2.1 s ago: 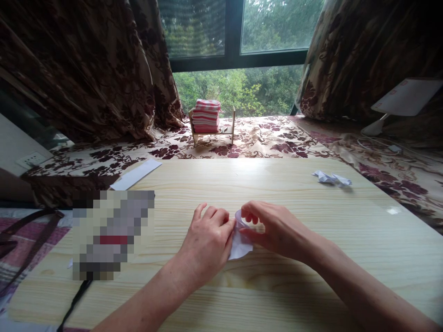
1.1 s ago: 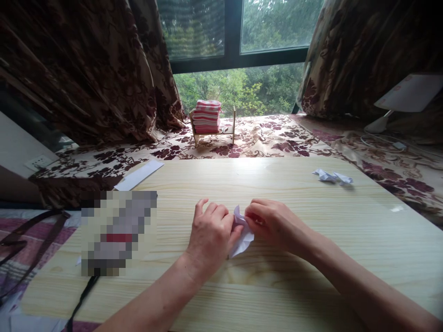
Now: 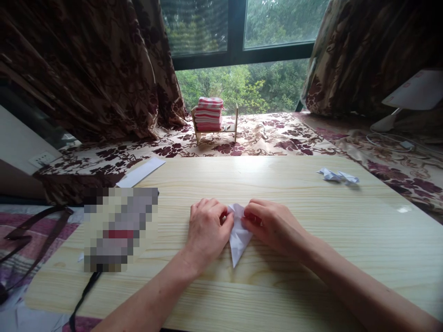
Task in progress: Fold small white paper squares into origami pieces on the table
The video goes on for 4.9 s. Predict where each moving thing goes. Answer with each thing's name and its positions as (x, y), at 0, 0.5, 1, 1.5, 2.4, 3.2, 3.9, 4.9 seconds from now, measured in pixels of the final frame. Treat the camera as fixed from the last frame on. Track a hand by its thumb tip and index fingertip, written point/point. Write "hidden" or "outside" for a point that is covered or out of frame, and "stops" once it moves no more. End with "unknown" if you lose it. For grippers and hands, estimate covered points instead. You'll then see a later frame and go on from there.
left hand: (231, 213)/(229, 222) (230, 216)/(230, 224) (226, 210)/(225, 217) (229, 216)/(229, 218) (232, 220)/(235, 224) (233, 223)/(236, 226) (221, 223)/(235, 226) (222, 225)/(234, 226)
right hand: (245, 219)/(252, 226) (245, 219)/(248, 226) (247, 220)/(248, 224) (247, 219)/(249, 224) (243, 220)/(241, 223) (253, 228)/(243, 233) (257, 224)/(240, 232) (258, 223)/(237, 228)

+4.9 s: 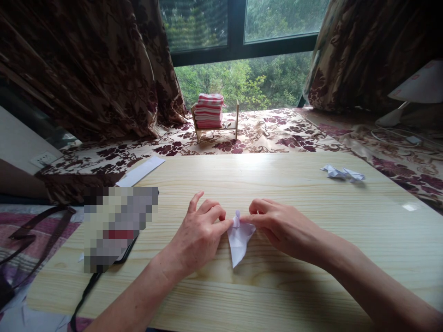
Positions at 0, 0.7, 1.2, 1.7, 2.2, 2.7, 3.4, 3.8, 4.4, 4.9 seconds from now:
left hand: (223, 225)/(236, 225) (230, 229)/(238, 227) (233, 226)/(235, 224) (235, 225)/(235, 226) (235, 226)/(239, 221) (234, 223)/(236, 220) (231, 225)/(236, 222) (228, 227)/(233, 225) (220, 224)/(228, 223) (224, 225)/(230, 223)
right hand: (261, 223)/(238, 227) (260, 220)/(243, 220) (249, 227)/(247, 227) (251, 223)/(251, 230) (256, 224)/(250, 234) (256, 223)/(244, 230) (243, 225)/(244, 231) (237, 221)/(240, 232) (238, 215)/(240, 227) (237, 213)/(239, 222)

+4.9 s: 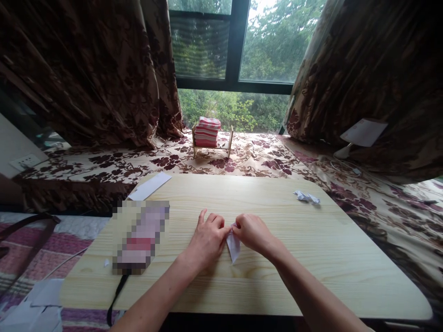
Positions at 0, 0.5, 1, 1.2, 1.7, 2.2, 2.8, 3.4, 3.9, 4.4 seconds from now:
small white creased paper square: (233, 244) (232, 244) (234, 243) (237, 243) (233, 235) (232, 235) (233, 237) (233, 236) (237, 235) (238, 236)
left hand: (229, 234)/(232, 232) (220, 243)/(224, 240) (225, 237)/(232, 236) (227, 237)/(232, 236) (232, 227)/(231, 231) (232, 224)/(231, 229) (232, 223)/(233, 229) (233, 229)/(233, 229) (230, 230)/(237, 225) (231, 234)/(238, 233)
right hand: (237, 225)/(238, 232) (233, 229)/(235, 224) (236, 230)/(241, 238) (249, 237)/(243, 244) (263, 254)/(245, 249) (248, 239)/(238, 233) (244, 235)/(239, 235) (254, 221)/(243, 218) (244, 220)/(235, 216) (244, 223)/(238, 221)

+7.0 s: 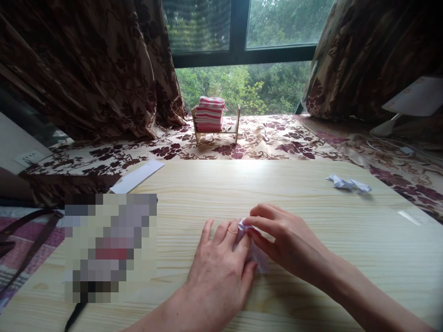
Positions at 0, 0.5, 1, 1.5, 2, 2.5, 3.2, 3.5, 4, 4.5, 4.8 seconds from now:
left hand: (254, 259)/(254, 234) (255, 260)/(253, 233) (254, 259)/(255, 232) (255, 261)/(253, 233) (254, 261)/(254, 233) (244, 251)/(248, 238) (239, 239)/(246, 232) (238, 240)/(247, 233) (235, 227)/(245, 224) (239, 220)/(238, 229) (242, 226)/(240, 233)
right hand: (251, 230)/(243, 231) (252, 229)/(248, 233) (243, 225)/(240, 222) (251, 226)/(245, 230) (249, 229)/(243, 232) (251, 230)/(244, 233) (253, 230)/(246, 232) (255, 229)/(248, 232) (256, 230)/(252, 236) (254, 225)/(250, 230) (255, 225)/(250, 221)

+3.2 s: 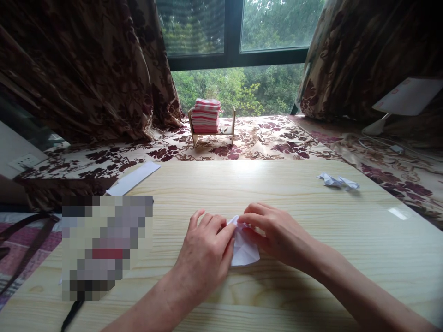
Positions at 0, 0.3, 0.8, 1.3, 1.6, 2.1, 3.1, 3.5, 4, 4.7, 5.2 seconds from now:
small white creased paper square: (243, 243) (243, 244) (239, 242) (242, 244) (247, 246) (250, 246) (241, 229) (240, 227) (239, 219) (246, 229) (250, 240)
left hand: (231, 237)/(239, 230) (231, 237)/(240, 231) (228, 225)/(237, 222) (232, 218)/(231, 227) (235, 224)/(234, 231) (240, 231)/(240, 234) (241, 218)/(247, 227) (241, 217)/(247, 224) (235, 214)/(238, 212) (241, 219)/(251, 219) (243, 215)/(249, 221)
right hand: (246, 228)/(239, 231) (247, 227)/(241, 230) (248, 227)/(245, 233) (246, 223)/(243, 228) (248, 224)/(244, 219) (251, 226)/(252, 231) (252, 215)/(248, 219) (253, 211)/(251, 219) (257, 209)/(255, 215) (256, 209)/(255, 219) (257, 205)/(254, 214)

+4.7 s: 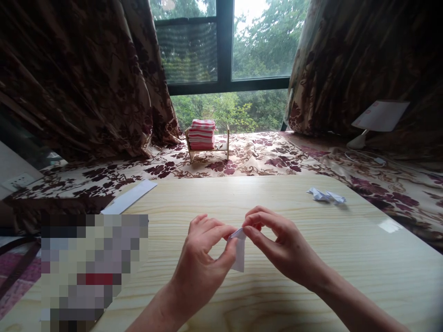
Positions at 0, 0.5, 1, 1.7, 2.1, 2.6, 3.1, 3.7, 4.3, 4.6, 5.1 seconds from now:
small white creased paper square: (237, 249) (241, 261) (248, 252) (246, 254) (245, 248) (244, 252) (247, 244) (245, 253) (245, 257) (246, 261) (245, 262)
left hand: (233, 239)/(242, 239) (234, 235)/(241, 241) (237, 231)/(242, 230) (236, 235)/(241, 231) (238, 235)/(242, 234) (235, 233)/(242, 241) (234, 235)/(235, 236) (236, 242)/(239, 236) (234, 241)/(236, 247) stops

